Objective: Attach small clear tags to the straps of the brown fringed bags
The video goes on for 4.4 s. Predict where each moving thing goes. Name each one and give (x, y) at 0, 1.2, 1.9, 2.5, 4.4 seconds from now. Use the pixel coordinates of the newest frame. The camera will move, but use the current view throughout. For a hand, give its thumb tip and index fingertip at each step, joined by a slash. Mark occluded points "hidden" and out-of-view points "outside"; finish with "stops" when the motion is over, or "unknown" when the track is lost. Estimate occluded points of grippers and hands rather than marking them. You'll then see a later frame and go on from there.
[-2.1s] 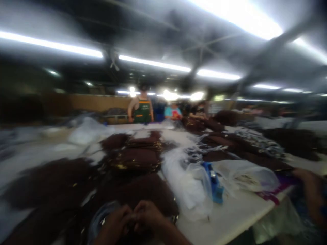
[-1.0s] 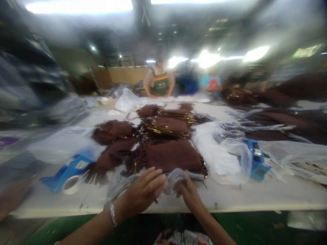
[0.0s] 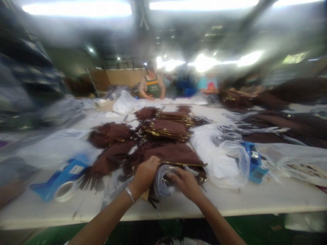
coiled strap in clear plastic wrap: (163, 181) (165, 186) (169, 163) (162, 169) hidden
brown fringed bag: (173, 155) (173, 156) (170, 158) (166, 160) hidden
right hand: (170, 175)/(168, 173) (173, 179)/(171, 175) (178, 161)/(180, 157) (175, 171)/(169, 164) unknown

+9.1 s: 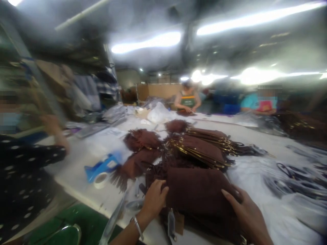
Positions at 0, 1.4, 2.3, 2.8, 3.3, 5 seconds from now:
brown fringed bag: (197, 191) (143, 149) (141, 150) (142, 146) (143, 135) (144, 155)
left hand: (166, 187)/(167, 183) (138, 150)/(134, 145) (165, 176)/(161, 179) (135, 162)/(134, 156) (127, 134)/(127, 137) (138, 158)/(138, 154)
right hand: (225, 190)/(229, 186) (187, 185)/(186, 175) (196, 194)/(193, 182) unknown

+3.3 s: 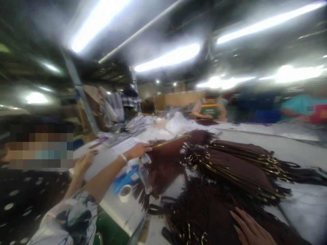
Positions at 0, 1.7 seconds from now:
brown fringed bag: (169, 150) (167, 169)
left hand: (153, 148)/(152, 151) (161, 172)/(160, 167)

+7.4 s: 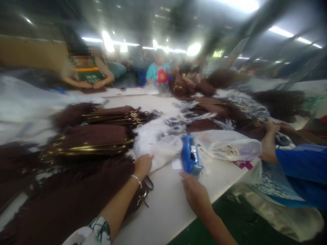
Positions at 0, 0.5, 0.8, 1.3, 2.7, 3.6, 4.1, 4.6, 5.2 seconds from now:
translucent plastic bag with white contents: (166, 161) (166, 152) (168, 153) (168, 154) (168, 168) stops
small clear tag: (177, 165) (177, 166) (177, 169) (179, 184) outside outside outside outside outside
right hand: (186, 180)/(181, 171) (170, 185)/(171, 173) (175, 189)/(174, 178) (184, 200)/(176, 188) outside outside outside outside outside

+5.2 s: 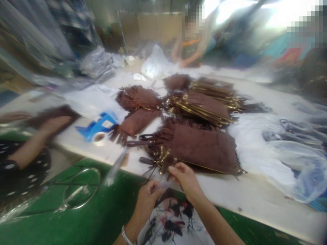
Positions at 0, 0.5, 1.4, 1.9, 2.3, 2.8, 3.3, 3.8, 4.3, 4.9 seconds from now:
small clear tag: (163, 184) (167, 181) (171, 174) (174, 175) (175, 172) (176, 170) (176, 169) stops
left hand: (164, 189)/(161, 192) (171, 185)/(169, 186) (173, 176)/(173, 178) (170, 173)/(172, 172) (171, 171)/(173, 169) (173, 165)/(174, 163) (175, 161)/(173, 162) stops
right hand: (170, 167)/(176, 172) (171, 167)/(176, 172) (177, 170)/(176, 174) (180, 166)/(179, 173) (182, 163)/(179, 170) (182, 163)/(179, 167) (181, 163)/(179, 167) (182, 163)/(179, 167) (181, 162)/(179, 167) (179, 163)/(179, 166)

